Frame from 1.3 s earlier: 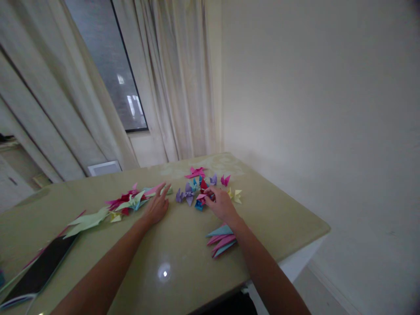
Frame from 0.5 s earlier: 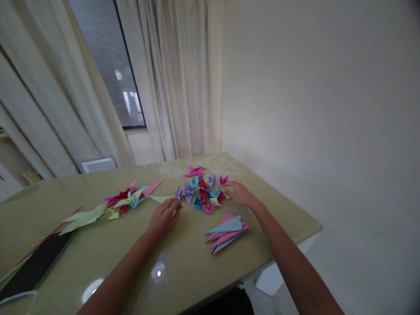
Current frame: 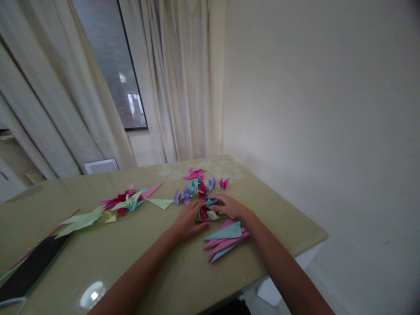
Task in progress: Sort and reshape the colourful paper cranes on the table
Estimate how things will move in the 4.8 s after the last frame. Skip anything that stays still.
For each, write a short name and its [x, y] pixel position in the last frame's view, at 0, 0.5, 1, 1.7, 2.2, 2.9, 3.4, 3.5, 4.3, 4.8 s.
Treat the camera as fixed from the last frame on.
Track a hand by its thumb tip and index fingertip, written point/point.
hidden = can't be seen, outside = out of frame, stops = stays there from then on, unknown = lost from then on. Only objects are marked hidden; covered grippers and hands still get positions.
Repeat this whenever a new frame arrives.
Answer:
light green folded paper triangle: [161, 203] [164, 203] [160, 211] [199, 223] [233, 218] [220, 239] [212, 239] stops
stack of pink and blue folded papers: [225, 240] [225, 240] [225, 240] [225, 240] [229, 239] [223, 250] [214, 252] stops
yellow origami flower: [226, 204] [226, 213] stops
light green paper crane: [130, 202] [130, 202] [130, 202] [130, 202] [130, 202] [130, 202] [130, 202] [130, 202] [140, 195] [150, 203]
left hand: [209, 225]/[208, 203] [165, 207]/[165, 200] [156, 215]/[156, 210] [202, 225]/[204, 225] [222, 252]/[222, 231] [151, 202]/[149, 206] [134, 210]/[133, 206] [134, 211]/[136, 207] [144, 213]/[151, 202] [155, 207]/[161, 202]
right hand: [210, 207]/[207, 197] [219, 199]/[216, 195] [220, 199]/[217, 196] [209, 217]/[208, 217] [244, 216]/[244, 212] [238, 222]/[237, 216] [238, 221]/[237, 218] [238, 221]/[237, 218] [255, 214]/[247, 221] [256, 218]/[259, 214]

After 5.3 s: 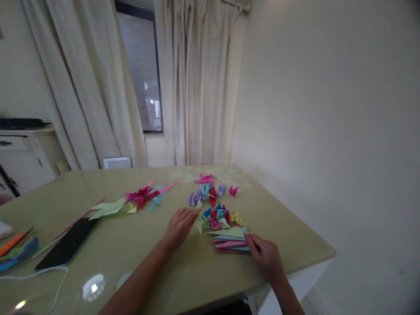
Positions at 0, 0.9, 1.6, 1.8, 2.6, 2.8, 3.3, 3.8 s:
light green paper crane: [199, 219] [176, 207] [226, 190] [226, 193] [226, 197] stops
light blue paper crane: [156, 202] [156, 202] [162, 199] [162, 203] [186, 201] [216, 186] [218, 187] [221, 189]
yellow origami flower: [132, 208] [132, 208] [132, 208] [132, 208] [132, 208] [137, 206] [144, 202] [151, 198]
left hand: [197, 217]/[201, 212] [177, 199]/[178, 201] [160, 206]/[159, 198] [161, 206]/[162, 203] [175, 199]/[178, 200] [137, 201]/[133, 196] [147, 202]/[149, 198] [154, 200]/[151, 192]
right hand: [244, 236]/[246, 245] [183, 193]/[181, 198] [227, 188]/[225, 186] [228, 191]/[226, 192] [189, 196]/[188, 198] [214, 183]/[213, 186] [205, 191]/[204, 188] [190, 208]/[188, 207]

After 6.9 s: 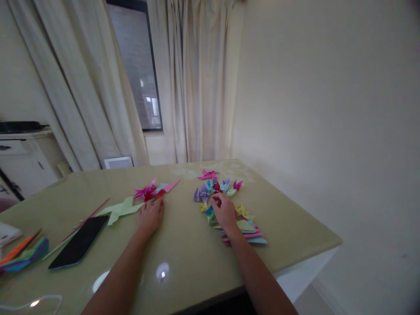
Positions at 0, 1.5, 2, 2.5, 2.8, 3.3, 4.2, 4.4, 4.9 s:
red origami flower: [154, 201] [196, 209] [203, 220] stops
red origami flower: hidden hidden [183, 201] [211, 199] stops
red origami flower: [161, 193] [161, 193] [161, 193] [163, 195] [165, 197] [197, 206] [210, 201] [216, 197] [216, 200]
light green paper pinwheel: [122, 209] [122, 209] [122, 209] [122, 209] [122, 209] [122, 209] [122, 209] [112, 212] [151, 193]
left hand: [162, 205]/[162, 200] [151, 207]/[150, 201] [176, 203]/[179, 203] [168, 200]/[167, 192] [166, 200]/[167, 200] [197, 211]/[197, 208] [175, 198]/[177, 196] [145, 204]/[137, 197] [140, 194]/[141, 194]
right hand: [212, 199]/[210, 199] [202, 213]/[197, 213] [199, 208]/[196, 200] [211, 198]/[208, 197] [211, 198]/[208, 197] [202, 207]/[196, 204] [207, 200]/[205, 201] [213, 195]/[213, 194] [201, 200]/[199, 198]

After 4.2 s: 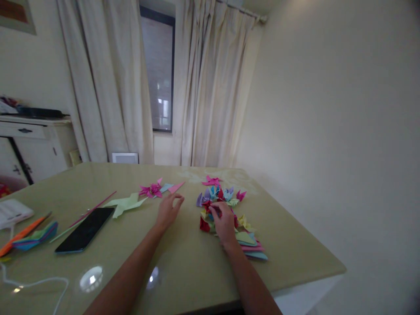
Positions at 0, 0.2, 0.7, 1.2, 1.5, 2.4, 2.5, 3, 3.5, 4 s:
light green paper pinwheel: [127, 204] [118, 205] [157, 192] [186, 197] [212, 174] [213, 181] stops
magenta paper crane: [146, 191] [146, 191] [146, 191] [146, 191] [146, 191] [154, 191] [155, 193] [194, 204] [211, 198] [223, 194]
left hand: [180, 200]/[181, 198] [149, 202]/[143, 194] [147, 191]/[148, 191] [174, 196]/[174, 189] [162, 195]/[160, 186] [154, 194]/[155, 189] [160, 194]/[158, 188] [190, 206]/[190, 203] [169, 204]/[168, 196] [169, 203]/[165, 199]
right hand: [211, 207]/[209, 207] [218, 202]/[217, 201] [205, 206]/[204, 203] [189, 194]/[189, 194] [215, 171]/[215, 172] [167, 238]/[167, 225] [170, 238]/[169, 227] [193, 212]/[189, 205] [213, 196]/[211, 196] [224, 192]/[223, 191]

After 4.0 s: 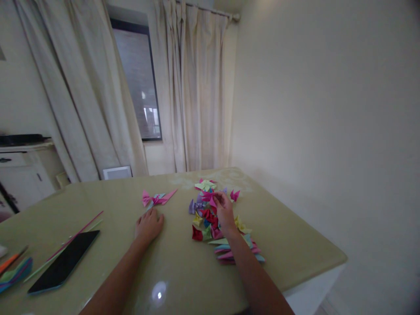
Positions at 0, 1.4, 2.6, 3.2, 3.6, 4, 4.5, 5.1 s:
magenta paper crane: [210, 198] [188, 199] hidden hidden hidden hidden hidden hidden
magenta paper crane: [157, 200] [157, 200] [157, 200] [162, 208] [171, 211] [191, 219] [179, 215] [181, 220]
light blue folded paper triangle: [158, 197] [154, 213] [193, 210] [239, 233] [234, 238] stops
left hand: [160, 215]/[157, 211] [149, 219]/[146, 221] [184, 218]/[187, 216] [165, 214]/[163, 207] [174, 215]/[171, 206] [188, 224]/[190, 215] [179, 218]/[176, 208] [179, 215]/[176, 211]
right hand: [213, 195]/[212, 194] [196, 202]/[195, 199] [191, 212]/[190, 206] [246, 230]/[247, 221] [242, 230]/[243, 227] [191, 218]/[186, 214] [185, 218]/[180, 216] [179, 227]/[178, 214]

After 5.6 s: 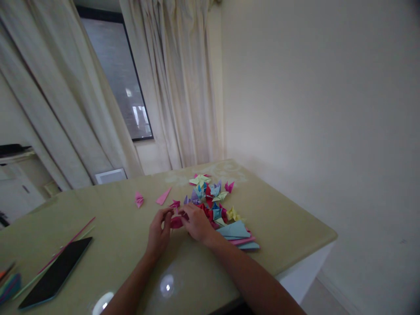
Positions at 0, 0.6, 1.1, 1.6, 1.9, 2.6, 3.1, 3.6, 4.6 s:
magenta paper crane: [176, 219] [219, 183] [215, 188] stops
pink folded paper triangle: [163, 197] [167, 198] [156, 213] [190, 210] [215, 210] [226, 226] [221, 230] [216, 234] [237, 231]
small pink paper crane: [139, 199] [139, 199] [139, 199] [139, 199] [139, 199] [140, 198] [146, 199] [178, 207] [193, 208]
left hand: [170, 214]/[172, 211] [166, 207]/[163, 204] [156, 211]/[153, 214] [186, 214]/[186, 205] [159, 208]/[154, 201] [152, 206]/[144, 203] [149, 209]/[148, 205] [171, 211]/[175, 207] [178, 218]/[181, 209]
right hand: [182, 216]/[177, 215] [215, 189]/[218, 182] [212, 189]/[212, 186] [195, 199]/[198, 199] [225, 202]/[229, 199] [245, 230]/[242, 230] [250, 234]/[244, 231] [216, 222]/[211, 221] [195, 212]/[192, 212]

